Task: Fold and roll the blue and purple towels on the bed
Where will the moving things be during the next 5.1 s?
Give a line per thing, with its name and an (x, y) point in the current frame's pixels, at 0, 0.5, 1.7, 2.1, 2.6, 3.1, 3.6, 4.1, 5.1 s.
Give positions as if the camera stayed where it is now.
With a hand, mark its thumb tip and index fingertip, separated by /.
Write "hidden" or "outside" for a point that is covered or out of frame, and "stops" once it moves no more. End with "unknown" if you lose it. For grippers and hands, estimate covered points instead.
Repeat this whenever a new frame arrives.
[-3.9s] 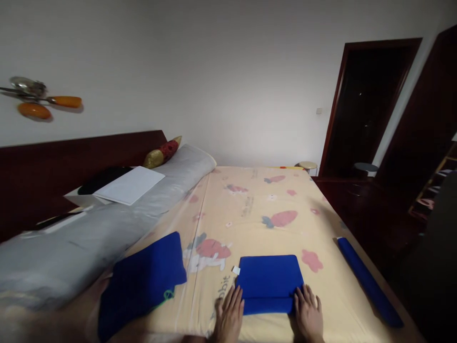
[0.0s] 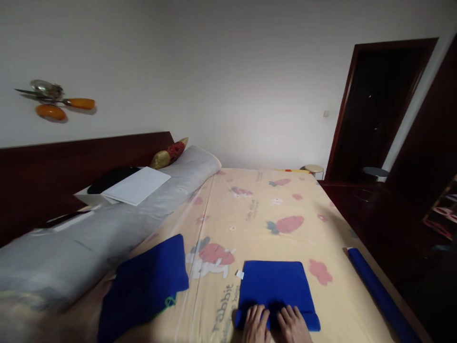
left hand: (263, 329)/(271, 314) (259, 330)/(268, 309) (239, 328)/(252, 307) (256, 312)/(262, 297) (245, 307)/(248, 291) (252, 329)/(256, 304) (255, 296)/(258, 286) (256, 298)/(259, 285) (259, 283)/(256, 269)
right hand: (278, 323)/(275, 316) (284, 327)/(277, 309) (304, 327)/(300, 311) (293, 318)/(288, 301) (305, 310)/(301, 297) (303, 328)/(296, 307) (299, 296)/(294, 292) (287, 304)/(283, 294) (292, 283)/(295, 272)

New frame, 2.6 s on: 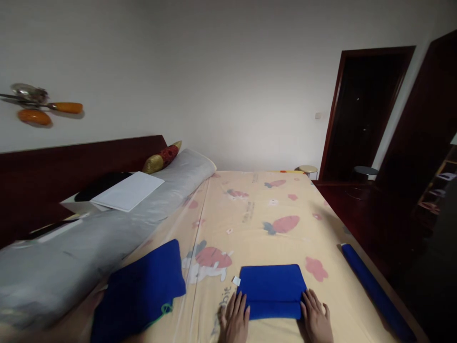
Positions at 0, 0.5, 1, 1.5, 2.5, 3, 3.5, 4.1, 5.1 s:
left hand: (245, 310)/(247, 294) (252, 332)/(256, 307) (254, 299)/(257, 288) (255, 301)/(258, 287) (258, 285)/(254, 272) (257, 286)/(255, 272) (254, 315)/(257, 296) (253, 297)/(256, 283) (257, 297)/(261, 275)
right hand: (304, 309)/(300, 296) (302, 327)/(295, 307) (298, 295)/(293, 292) (286, 304)/(282, 294) (290, 283)/(293, 272) (291, 284)/(292, 271) (300, 309)/(296, 293) (298, 295)/(291, 283) (288, 294)/(283, 276)

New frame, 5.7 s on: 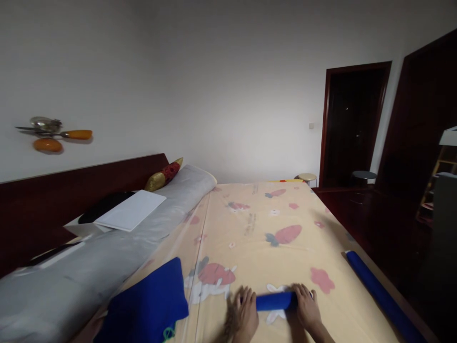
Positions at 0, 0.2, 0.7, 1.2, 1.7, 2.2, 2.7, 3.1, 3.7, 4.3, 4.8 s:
blue towel with white tag: (274, 301) (275, 299) (276, 300) (275, 299) (275, 299) (273, 301) (274, 304) (271, 306) (285, 320) (347, 301) (349, 243)
left hand: (253, 310)/(256, 293) (266, 311)/(266, 290) (264, 315)/(265, 289) (273, 311)/(276, 289) (274, 308)/(274, 286) (256, 313)/(253, 290) (250, 320)/(254, 299) (249, 327)/(252, 306) outside/(286, 318) outside/(284, 327) outside/(282, 326)
right hand: (300, 302)/(291, 287) (290, 308)/(283, 287) (288, 311)/(284, 289) (280, 313)/(273, 290) (280, 312)/(275, 290) (292, 311)/(289, 288) (299, 310)/(291, 291) (301, 296)/(295, 289) (286, 305)/(275, 290) (344, 285)/(334, 272) (352, 230)/(347, 222)

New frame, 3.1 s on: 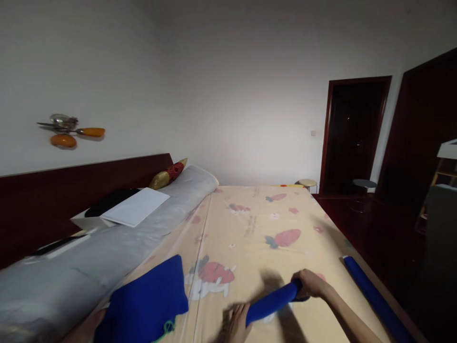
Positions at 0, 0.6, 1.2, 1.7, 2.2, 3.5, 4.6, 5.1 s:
blue towel with white tag: (270, 303) (284, 310) (341, 297) (346, 245) (357, 289) stops
blue towel with white tag: (145, 301) (145, 301) (145, 301) (145, 301) (145, 301) hidden (285, 306) (285, 312)
left hand: (248, 324)/(251, 305) outside/(284, 318) outside/(282, 326) outside/(280, 325) (267, 319)/(271, 314) unknown
right hand: (299, 294)/(293, 287) (286, 298)/(275, 283) (340, 283)/(331, 270) (349, 233)/(345, 226) (392, 333)/(371, 317) (380, 329)/(367, 317) (290, 293)/(284, 275) (291, 290)/(287, 295)

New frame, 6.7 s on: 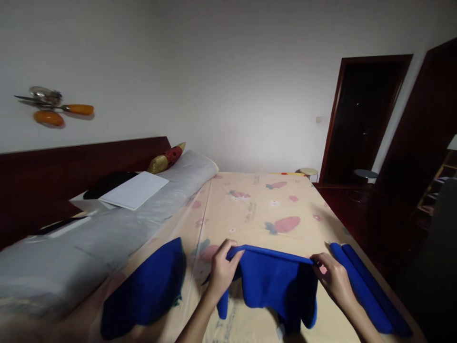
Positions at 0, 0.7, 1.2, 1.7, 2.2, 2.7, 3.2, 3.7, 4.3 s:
blue towel with white tag: (274, 278) (276, 264) (275, 268) (275, 273) (271, 278) (270, 284) (268, 300) (266, 291) (265, 211)
left hand: (242, 249)/(239, 252) (217, 240)/(219, 239) (210, 248)/(215, 247) (199, 249)/(199, 249) (189, 254)/(188, 253) (186, 263)/(182, 270) (185, 295)/(178, 297) unknown
right hand: (314, 265)/(310, 263) (337, 253)/(336, 251) (337, 250)/(338, 250) (340, 254)/(340, 253) (349, 263)/(347, 264) (351, 267)/(352, 271) (355, 290)/(351, 289) (339, 270)/(339, 274) (343, 210)/(342, 210)

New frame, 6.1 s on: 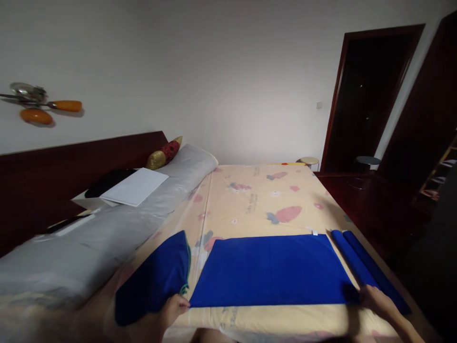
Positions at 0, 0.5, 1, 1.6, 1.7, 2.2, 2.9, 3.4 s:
right hand: (368, 302)/(365, 304) (368, 302)/(367, 304) (363, 291)/(360, 296) (275, 288)/(272, 274) (275, 289)/(272, 274) (318, 282)/(322, 268) (276, 280)/(276, 266) (305, 249)/(306, 240)

